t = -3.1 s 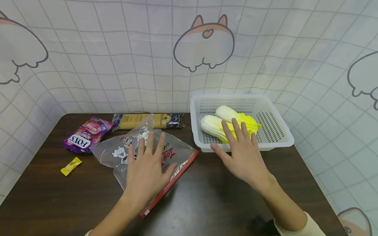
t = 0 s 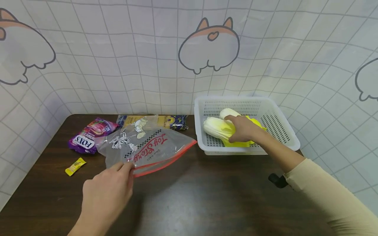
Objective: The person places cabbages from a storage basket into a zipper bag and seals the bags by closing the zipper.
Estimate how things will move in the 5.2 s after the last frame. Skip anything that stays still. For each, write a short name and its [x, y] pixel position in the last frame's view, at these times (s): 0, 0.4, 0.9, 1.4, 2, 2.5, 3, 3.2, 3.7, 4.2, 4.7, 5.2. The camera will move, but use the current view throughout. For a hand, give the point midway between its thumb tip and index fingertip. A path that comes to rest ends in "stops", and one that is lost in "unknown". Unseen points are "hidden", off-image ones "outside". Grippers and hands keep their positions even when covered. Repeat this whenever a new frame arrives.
clear zipper bag with red seal: [144, 146] [139, 134] [135, 124] [141, 119] [142, 117] stops
yellow and white napa cabbage: [227, 131] [228, 129] [229, 123] [228, 121] [217, 121] [201, 130] [194, 136] [193, 140] [190, 140] [182, 134] [174, 130] [170, 127]
left hand: [134, 169] [124, 154] [111, 138] [114, 129] [124, 120] [132, 117] [136, 116] [138, 116] [147, 121] [155, 127] [160, 130] [162, 130]
right hand: [225, 128] [225, 124] [229, 120] [231, 118] [222, 120] [206, 130] [201, 137] [199, 141] [195, 139] [188, 133] [184, 134] [179, 134]

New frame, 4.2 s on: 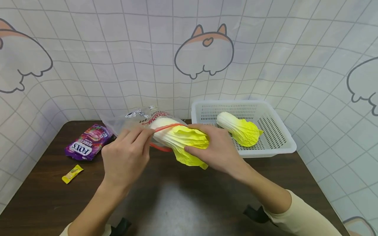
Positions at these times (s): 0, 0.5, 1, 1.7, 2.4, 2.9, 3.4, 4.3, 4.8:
yellow and white napa cabbage: [179, 138] [171, 134] [168, 131] [167, 129] [162, 139] [163, 141] [163, 144] [165, 149] [164, 149]
right hand: [186, 137] [181, 138] [177, 138] [176, 136] [167, 147] [167, 149] [168, 156] [191, 141] [217, 117]

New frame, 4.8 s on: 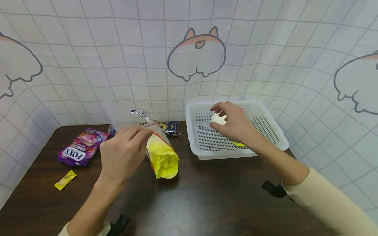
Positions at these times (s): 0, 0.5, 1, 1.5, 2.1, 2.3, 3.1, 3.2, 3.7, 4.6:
right hand: [210, 118] [225, 108] [227, 113] [228, 119] [227, 125] [228, 125] [228, 128] [229, 128] [228, 127] [229, 123]

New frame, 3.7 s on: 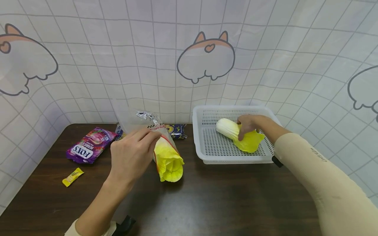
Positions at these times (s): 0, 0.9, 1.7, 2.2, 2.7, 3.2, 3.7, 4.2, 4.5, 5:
yellow and white napa cabbage: [165, 155] [165, 155] [164, 154] [164, 154] [165, 154] [165, 155] [162, 157] [167, 169] stops
yellow and white napa cabbage: [240, 134] [241, 130] [238, 117] [236, 119] [225, 136] [210, 161] [199, 169] [192, 165] [190, 164] [186, 164]
left hand: [159, 135] [159, 134] [159, 133] [159, 133] [159, 132] [159, 132] [159, 133] [160, 134] [162, 135] [167, 137]
right hand: [235, 132] [237, 127] [234, 116] [232, 118] [222, 134] [207, 156] [197, 162] [192, 159] [190, 159] [184, 159]

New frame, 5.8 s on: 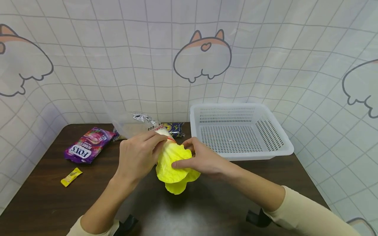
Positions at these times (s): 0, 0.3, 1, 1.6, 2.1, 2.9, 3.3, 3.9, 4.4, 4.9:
clear zipper bag with red seal: [142, 128] [142, 128] [140, 128] [142, 128] [140, 126] [139, 126] [141, 131] [145, 136] [146, 140] [148, 144]
yellow and white napa cabbage: hidden hidden hidden hidden hidden [170, 175] [169, 176] [173, 178] [176, 165] [173, 150]
yellow and white napa cabbage: [174, 161] [173, 157] [171, 153] [167, 154] [167, 154] [163, 154] [162, 156] [161, 156] [156, 151] [145, 140]
left hand: [166, 140] [168, 140] [170, 141] [169, 140] [165, 137] [157, 130] [157, 129] [156, 126] [144, 121] [132, 116]
right hand: [178, 154] [178, 153] [174, 152] [171, 155] [181, 148] [182, 162] [179, 166] [178, 165] [182, 161] [189, 151]

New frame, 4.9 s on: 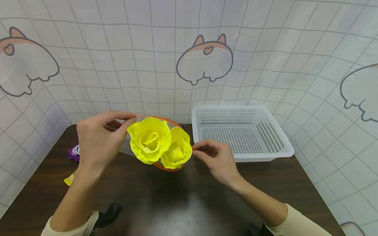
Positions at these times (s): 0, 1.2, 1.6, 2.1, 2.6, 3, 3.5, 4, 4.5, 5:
yellow and white napa cabbage: [149, 140] [148, 151] stops
left hand: [137, 116] [129, 115] [127, 113] [117, 124] [110, 125] [111, 125] [116, 123] [119, 121] stops
right hand: [192, 151] [197, 123] [197, 119] [193, 114] [195, 111] [195, 110] [192, 106] [153, 112] [126, 118] [122, 119]

